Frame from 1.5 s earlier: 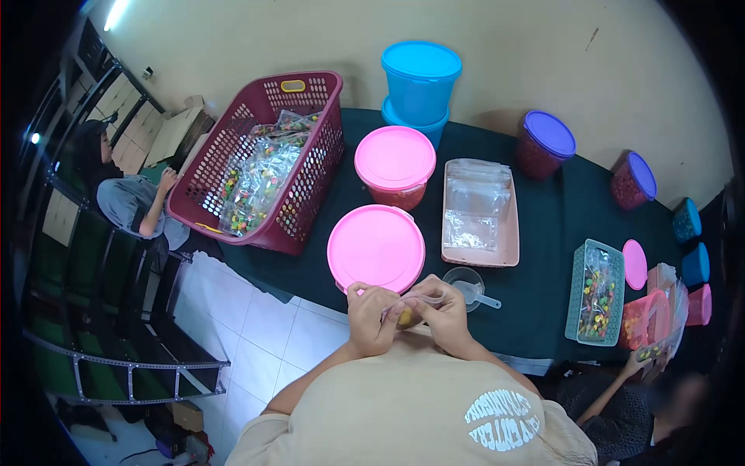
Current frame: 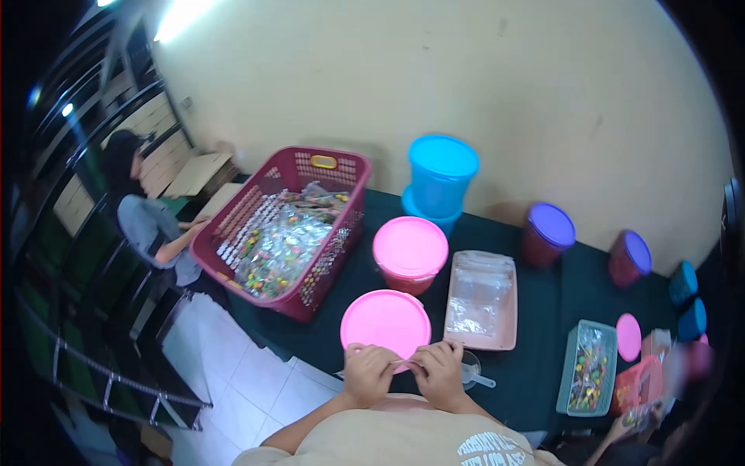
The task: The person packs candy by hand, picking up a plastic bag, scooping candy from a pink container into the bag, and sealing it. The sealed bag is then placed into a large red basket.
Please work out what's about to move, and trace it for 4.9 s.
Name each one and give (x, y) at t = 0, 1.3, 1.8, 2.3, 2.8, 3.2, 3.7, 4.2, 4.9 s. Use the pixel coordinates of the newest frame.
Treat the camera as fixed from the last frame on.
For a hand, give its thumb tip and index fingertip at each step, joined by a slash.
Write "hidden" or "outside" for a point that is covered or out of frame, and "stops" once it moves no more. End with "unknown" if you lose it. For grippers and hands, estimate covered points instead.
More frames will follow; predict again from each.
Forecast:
clear zip bag of candy: (404, 367) (390, 353) (274, 249) (238, 219) (260, 238) (277, 251) (276, 247) (276, 247) hidden
left hand: (398, 363)/(398, 362) (387, 358)/(383, 347) (252, 272)/(250, 250) (228, 225)/(221, 211) (242, 243)/(241, 224) (243, 246)/(244, 229) (242, 247)/(243, 229) (237, 235)/(239, 222) (364, 351)/(368, 341)
right hand: (409, 365)/(413, 360) (395, 362)/(390, 354) (258, 285)/(265, 259) (299, 212)/(304, 212) (295, 257)/(308, 246) (312, 276)/(314, 253) (291, 232)/(293, 227) (462, 345)/(468, 343) (458, 335)/(467, 323)

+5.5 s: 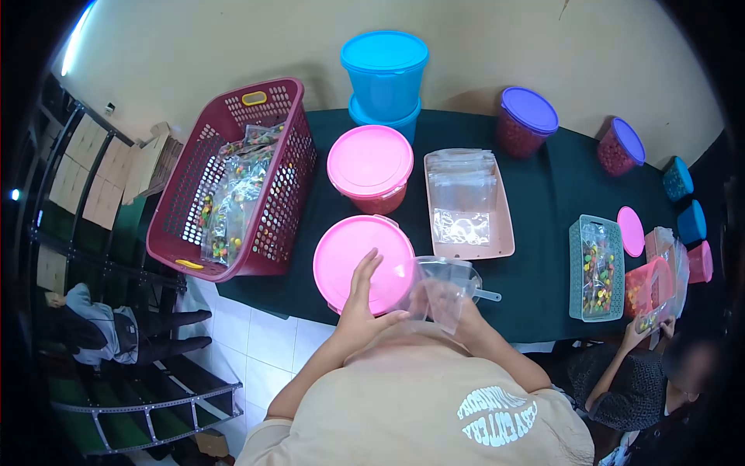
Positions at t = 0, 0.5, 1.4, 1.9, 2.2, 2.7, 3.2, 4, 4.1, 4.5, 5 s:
clear zip bag: (440, 291) (413, 300) (407, 307) (396, 337) (387, 330) (299, 315) (265, 308) (300, 276) (305, 275) (321, 276) (356, 279)
round pink lid: (364, 264) (364, 264) (364, 264) (364, 264) (364, 264) (362, 265) (363, 182) (369, 156) stops
small translucent scoop: (478, 292) (478, 292) (478, 292) (478, 292) (478, 292) (478, 292) (478, 292) (461, 289) (465, 289) (474, 275) (388, 283)
left hand: (402, 307)/(373, 257) (379, 322)/(371, 301) (391, 329)/(400, 307) (410, 347)/(409, 297) (402, 332)/(395, 303) (333, 312)/(301, 284) (285, 304)/(266, 287) (319, 278)/(312, 265) (325, 275)/(318, 264) (341, 281)/(333, 263) (373, 289)/(364, 266)
right hand: (438, 300)/(423, 289) (453, 274)/(431, 279) (403, 322)/(401, 307) (391, 335)/(391, 327) (396, 320)/(404, 319) (389, 312)/(385, 303) (381, 229)/(381, 224) (471, 297)/(485, 283) (480, 301)/(493, 289) (489, 299)/(498, 298) (413, 295)/(406, 286)

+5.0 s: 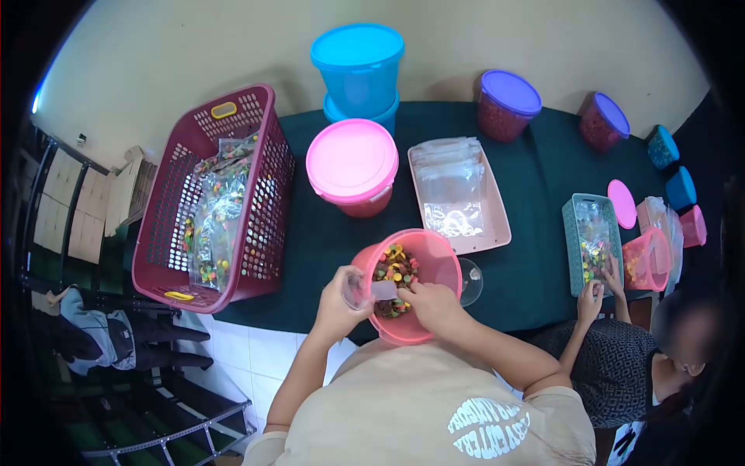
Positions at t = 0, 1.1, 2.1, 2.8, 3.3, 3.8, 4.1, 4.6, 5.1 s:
clear zip bag: (355, 294) (331, 310) (341, 306) (336, 313) (344, 302) (355, 294) (353, 294) (364, 299) (373, 288)
small translucent scoop: (388, 290) (380, 303) (417, 285) (395, 290) (394, 293) (392, 287) (400, 284) (405, 282) (398, 265)
left hand: (373, 300)/(361, 277) (349, 304)/(334, 284) (365, 320)/(339, 279) (373, 322)/(348, 281) (367, 315)/(358, 271) (374, 308)/(366, 258) (379, 309)/(369, 259) (394, 307)/(379, 262) (396, 304)/(384, 256)
right hand: (415, 300)/(406, 291) (407, 295)/(414, 299) (442, 279)/(457, 285) (415, 281)/(431, 277) (410, 282)/(427, 279) (399, 259)/(418, 244) (417, 251)/(432, 243) (417, 242)/(428, 236) (399, 219)/(402, 207)

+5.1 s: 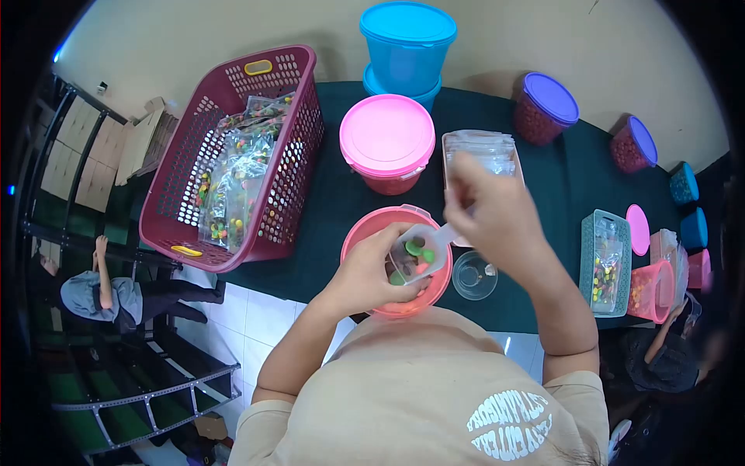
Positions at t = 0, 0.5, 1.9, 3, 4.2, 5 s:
clear zip bag: (403, 268) (365, 287) (321, 287) (347, 301) (234, 306) (272, 277)
small translucent scoop: (425, 248) (385, 274) (379, 286) (369, 275) (478, 280) (484, 287)
left hand: (424, 288)/(418, 236) (384, 310)/(419, 261) (332, 275)/(314, 259) (361, 304)/(392, 248) (188, 286)/(198, 262) (283, 287)/(280, 254)
right hand: (447, 201)/(452, 188) (414, 266)/(417, 257) (411, 279)/(409, 272) (431, 292)/(421, 280) (502, 271)/(513, 267) (393, 206)/(396, 188)

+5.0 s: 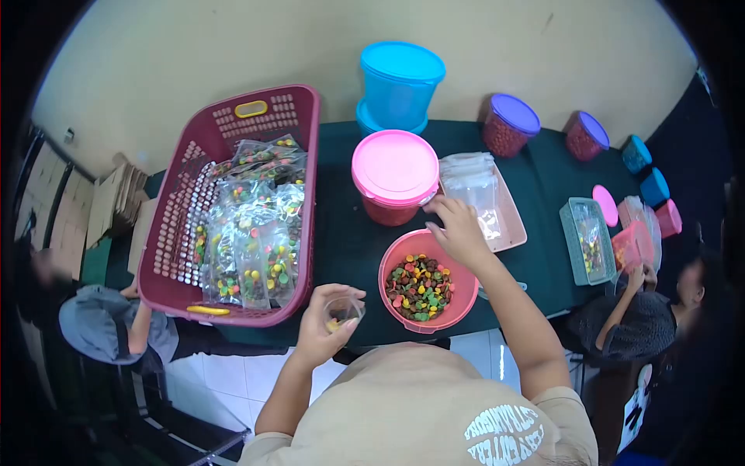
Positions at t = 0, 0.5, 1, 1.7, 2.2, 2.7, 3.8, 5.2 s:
clear zip bag: (341, 315) (357, 333) (392, 309) (445, 324) (451, 305) (458, 311) (455, 314) (407, 322)
round pink lid: (396, 165) (417, 214) (434, 277) (423, 266) stops
left hand: (356, 322)/(346, 290) (373, 333)/(359, 301) (413, 310)/(395, 269) (457, 341)/(446, 299) (446, 307)/(436, 299) (440, 302)/(431, 299) (446, 315)/(451, 307) (395, 323)/(397, 312)
right hand: (430, 227)/(430, 211) (443, 253)/(440, 243) (453, 329)/(450, 320) (448, 339)/(437, 308) (456, 315)/(456, 299) (466, 309)/(463, 301) (457, 310)/(463, 307) (409, 321)/(414, 314)

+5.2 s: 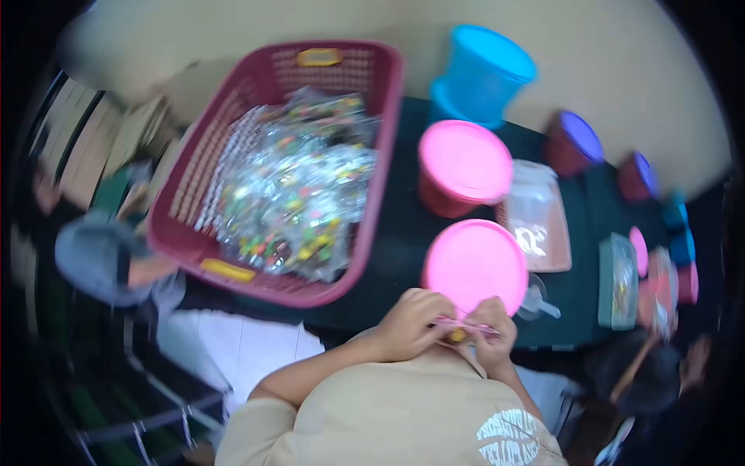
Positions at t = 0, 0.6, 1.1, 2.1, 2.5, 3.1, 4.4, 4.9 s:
clear zip bag: (460, 331) (437, 336) (417, 327) (435, 317) (437, 300) (455, 289) (407, 239) (279, 197)
left hand: (448, 330)/(452, 317) (456, 335)/(456, 329) (448, 320)/(446, 316) (462, 300)/(459, 299) (451, 293)/(446, 276) (481, 289)/(481, 291) (416, 259)/(416, 233) (212, 180)/(175, 186)
right hand: (461, 329)/(469, 323) (468, 340)/(474, 333) (455, 336)/(460, 329) (490, 311)/(496, 302) (490, 312)/(502, 299) (483, 293)/(492, 279) (441, 310)/(436, 272) (362, 224)/(373, 164)

